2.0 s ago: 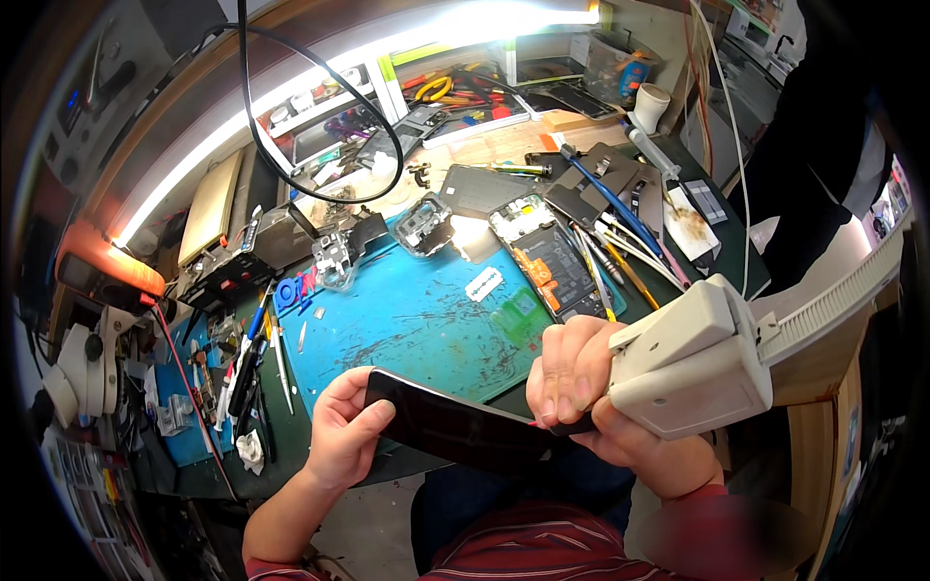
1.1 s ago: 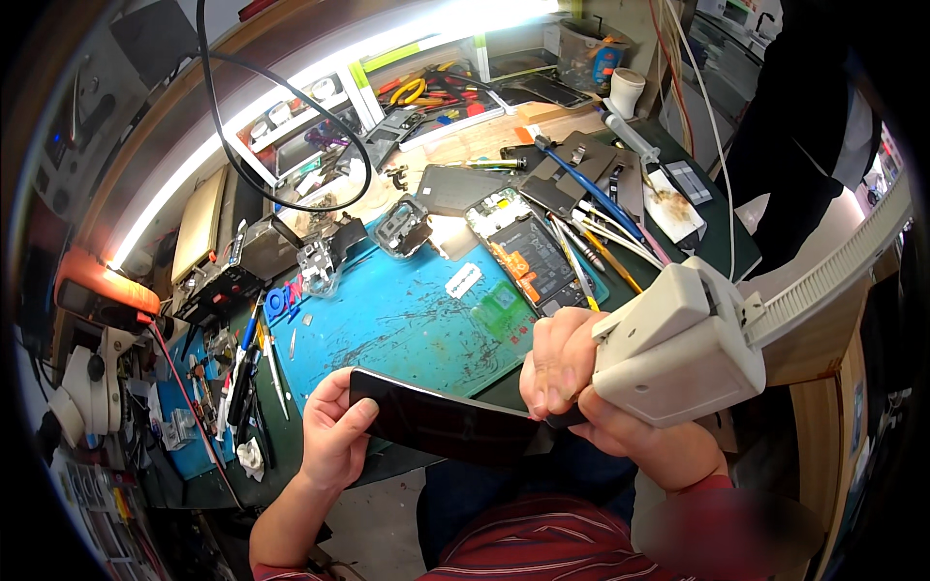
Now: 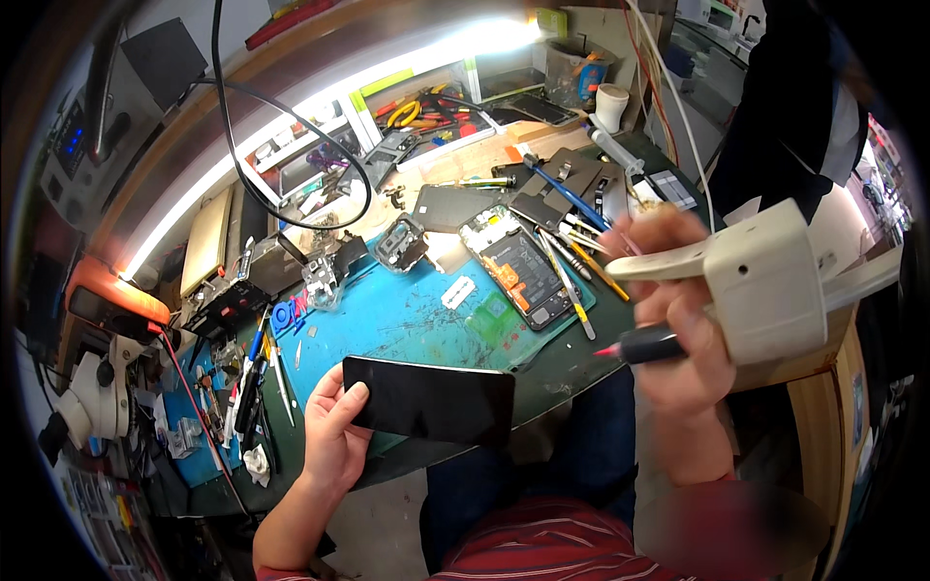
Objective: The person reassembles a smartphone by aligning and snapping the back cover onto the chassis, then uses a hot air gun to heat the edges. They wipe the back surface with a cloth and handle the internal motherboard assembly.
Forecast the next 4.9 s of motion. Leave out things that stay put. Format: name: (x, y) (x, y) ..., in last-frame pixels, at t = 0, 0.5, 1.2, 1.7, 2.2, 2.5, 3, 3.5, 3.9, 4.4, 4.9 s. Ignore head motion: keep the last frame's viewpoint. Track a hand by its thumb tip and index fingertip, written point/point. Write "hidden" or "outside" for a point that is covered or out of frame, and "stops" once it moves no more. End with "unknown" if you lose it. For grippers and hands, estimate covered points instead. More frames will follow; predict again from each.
black smartphone: (429, 402) (397, 394) (391, 403) (395, 395) stops
beige glue dispenser gun: (763, 283) (662, 213) (509, 136) (517, 132) stops
white wiping cloth: (257, 465) (257, 465) (257, 465) (257, 465) (257, 465) (257, 465) (257, 465) (363, 496) (405, 501) (590, 372) (619, 374)
small translucent squeeze bottle: hidden (346, 204) (346, 204) (346, 204) (346, 204) (346, 204) (346, 204) (346, 204) (346, 204) (346, 204) (329, 215)
left hand: (361, 385)/(364, 359) (344, 404)/(346, 380) (297, 391)/(332, 392) (284, 375)/(295, 365) (350, 502)/(383, 510) (409, 506)/(433, 515) (253, 467)/(242, 468) (318, 514)/(307, 501) (359, 507)/(352, 494) (387, 290)/(365, 276) (327, 197)/(330, 197)
right hand: (684, 302)/(656, 228) (682, 251)/(688, 193) (569, 152)/(566, 139) (672, 184)/(672, 184) (670, 210)/(674, 209) (577, 262)/(587, 235) (595, 256)/(606, 251) (351, 528)/(333, 493) (404, 521)/(392, 520) (590, 377)/(577, 363) (622, 378)/(611, 363)

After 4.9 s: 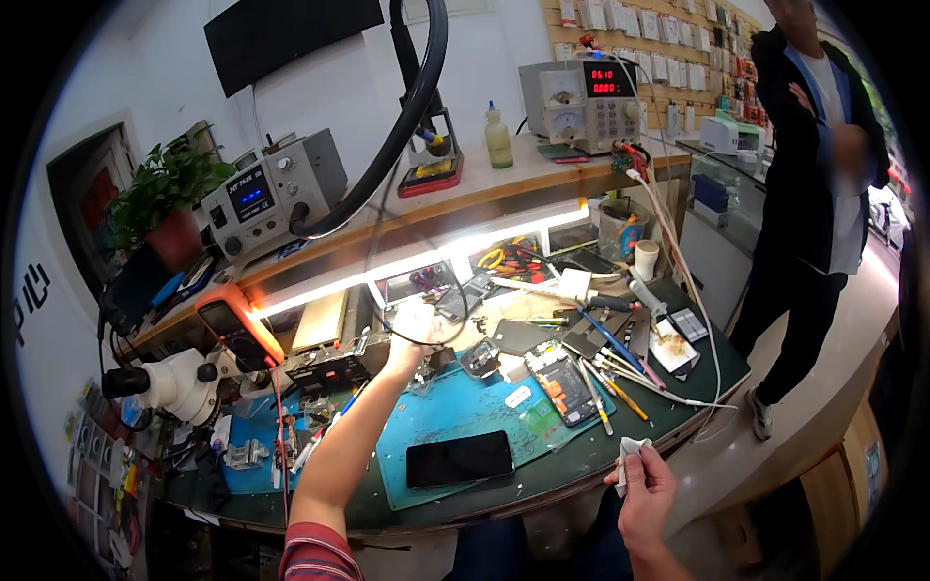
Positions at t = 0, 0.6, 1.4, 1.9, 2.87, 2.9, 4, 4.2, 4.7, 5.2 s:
black smartphone: (459, 459) (459, 459) (459, 459) (459, 459) (459, 459) (459, 459) (456, 446) (458, 439) (503, 508) (504, 538)
white wiping cloth: (629, 460) (479, 524) (428, 551) (426, 552) (561, 444) (562, 438) (496, 445) (497, 448) (540, 413) (523, 471)
small translucent squeeze bottle: (433, 325) (364, 515) (356, 540) (356, 537) (346, 483) stops
left hand: (432, 312)/(432, 313) (371, 520)/(362, 488) (352, 546)/(361, 529) (349, 542)/(357, 525) (409, 465)/(394, 446) (406, 462)/(391, 445) (409, 434)/(415, 429) (434, 434)/(429, 415) (500, 484)/(508, 466) (506, 513)/(516, 500)
right hand: (629, 459)/(622, 448) (484, 520)/(464, 517) (424, 546)/(410, 546) (421, 545)/(406, 547) (561, 445)/(554, 431) (562, 441)/(554, 428) (502, 454)/(489, 445) (508, 452)/(494, 443) (556, 412)/(541, 410) (549, 459)/(524, 470)

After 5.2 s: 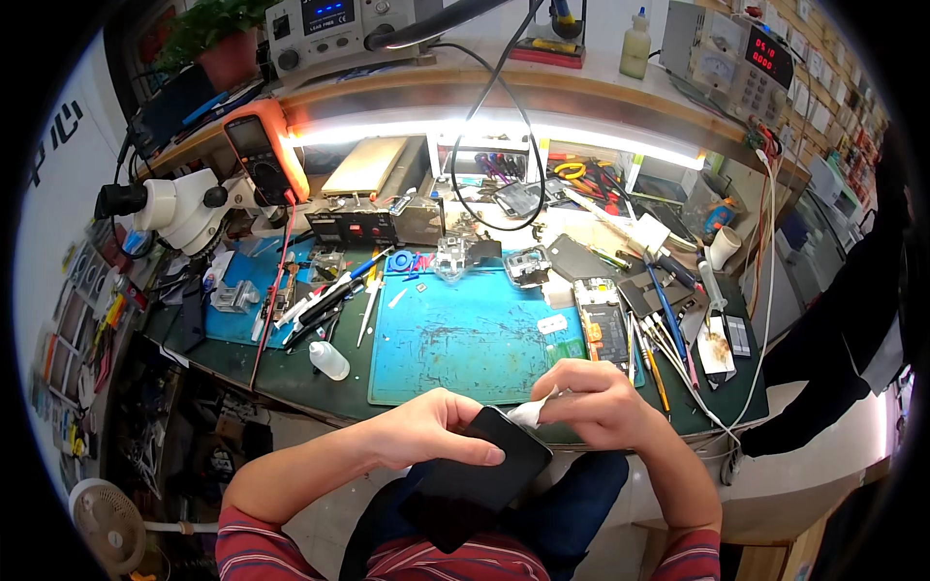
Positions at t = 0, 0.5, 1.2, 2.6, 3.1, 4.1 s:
black smartphone: (477, 479) (473, 474) (487, 458) (494, 394) (457, 491) (490, 514)
white wiping cloth: (529, 413) (541, 427) (555, 407) (532, 436) (514, 497) (542, 463)
left hand: (495, 457)/(509, 444) (486, 446)/(503, 432) (494, 411)/(509, 399) (480, 373)/(475, 342) (483, 500)/(505, 471) (503, 511)/(523, 496)
right hand: (564, 413)/(536, 416) (564, 429)/(547, 431) (567, 415)/(545, 405) (542, 441)/(526, 433) (528, 498)/(503, 500) (555, 462)/(541, 464)

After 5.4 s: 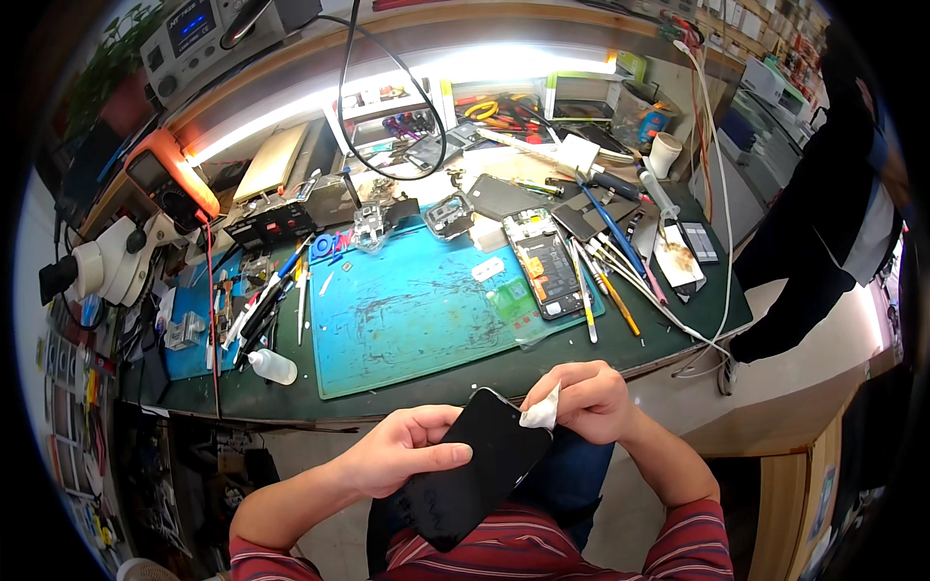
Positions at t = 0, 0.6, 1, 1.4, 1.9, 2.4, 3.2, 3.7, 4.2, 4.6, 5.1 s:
black smartphone: (477, 469) (466, 439) (459, 438) (455, 423) (448, 394) (446, 363) (459, 342) (399, 330) (349, 427) (354, 438) (362, 439)
white wiping cloth: (541, 410) (556, 376) (534, 380) (516, 402) (506, 435) (534, 424) (521, 419) (512, 417) (410, 375) (433, 324) (440, 324)
left hand: (464, 451)/(488, 423) (453, 417)/(466, 392) (447, 411)/(460, 388) (441, 396)/(452, 372) (424, 365)/(437, 349) (417, 339)/(417, 330) (419, 326)/(418, 315) (372, 318)/(367, 305) (321, 415)/(321, 391) (334, 428)/(334, 407) (340, 424)/(344, 402)
right hand: (546, 414)/(545, 424) (558, 383)/(543, 375) (542, 384)/(524, 379) (527, 405)/(505, 401) (511, 439)/(489, 433) (534, 426)/(520, 425) (523, 422)/(504, 412) (521, 421)/(499, 407) (445, 348)/(425, 339) (479, 325)/(445, 306) (446, 291)/(463, 275)

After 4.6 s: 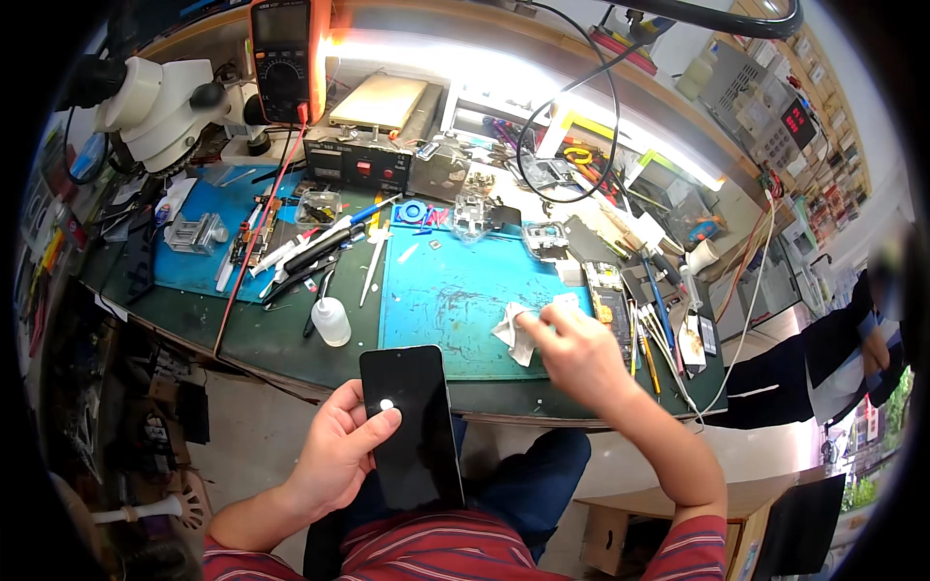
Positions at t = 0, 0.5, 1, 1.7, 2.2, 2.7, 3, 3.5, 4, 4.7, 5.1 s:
black smartphone: (413, 427) (420, 429) (418, 427) (416, 428) (411, 431) (388, 446) (333, 460) (329, 443) (331, 446) (331, 440) (346, 444)
white wiping cloth: (514, 333) (520, 335) (519, 331) (524, 341) (521, 354) (501, 332) stops
small translucent squeeze bottle: (331, 321) (331, 321) (331, 321) (331, 321) (331, 321) (331, 321) (331, 321) (546, 313) (538, 319) (365, 315) (352, 313)
left hand: (396, 411)/(392, 387) (403, 409)/(404, 385) (402, 405)/(403, 384) (401, 411)/(401, 387) (396, 413)/(398, 390) (370, 428)/(373, 403) (316, 442)/(314, 414) (314, 434)/(311, 406) (318, 434)/(314, 405) (319, 431)/(313, 403) (337, 432)/(335, 404)
right hand: (548, 347)/(526, 320) (532, 307)/(545, 298) (543, 327)/(550, 321) (544, 345)/(531, 329) (529, 333)/(524, 323) (520, 311)/(522, 291) (364, 345)/(369, 280) (563, 325)/(544, 293) (564, 329)/(541, 298) (374, 333)/(378, 289) (505, 317)/(502, 292)

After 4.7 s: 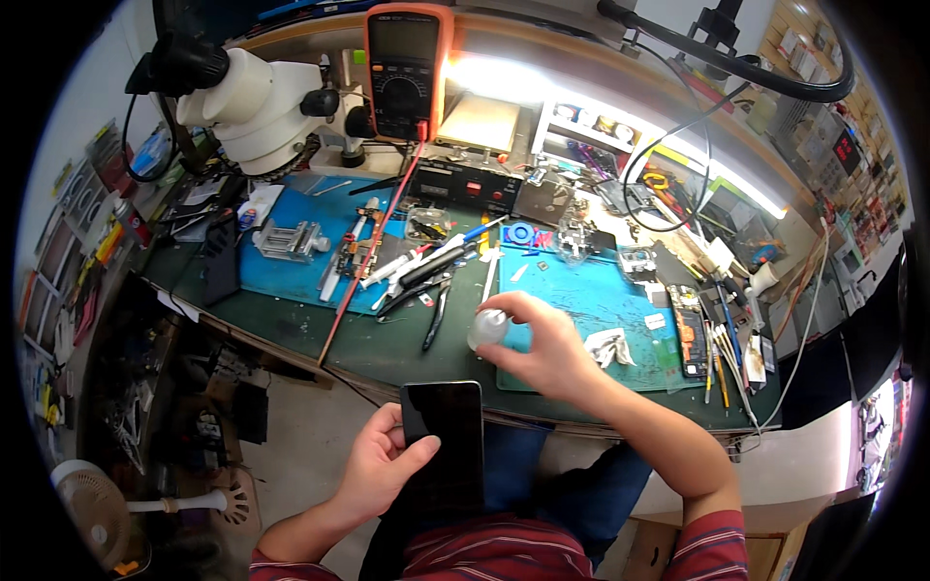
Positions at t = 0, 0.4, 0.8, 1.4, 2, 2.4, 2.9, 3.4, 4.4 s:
black smartphone: (443, 450) (459, 453) (505, 448) (534, 438) (531, 442) (537, 444) (526, 421) (527, 446) (540, 434)
white wiping cloth: (609, 347) (609, 347) (618, 334) (556, 404) (565, 440) (581, 414) (549, 456) (596, 379) (596, 415)
left hand: (433, 442)/(425, 414) (452, 442)/(449, 415) (499, 437)/(500, 410) (533, 432)/(534, 397) (525, 442)/(527, 398) (528, 446)/(534, 400) (521, 412)/(520, 368) (526, 424)/(534, 382) (532, 408)/(550, 376)
right hand: (492, 348)/(495, 307) (606, 334)/(603, 311) (619, 341)/(627, 336) (582, 446)/(558, 413) (587, 455)/(565, 444) (591, 442)/(574, 431) (580, 465)/(556, 463) (603, 408)/(591, 391) (584, 446)/(591, 428)

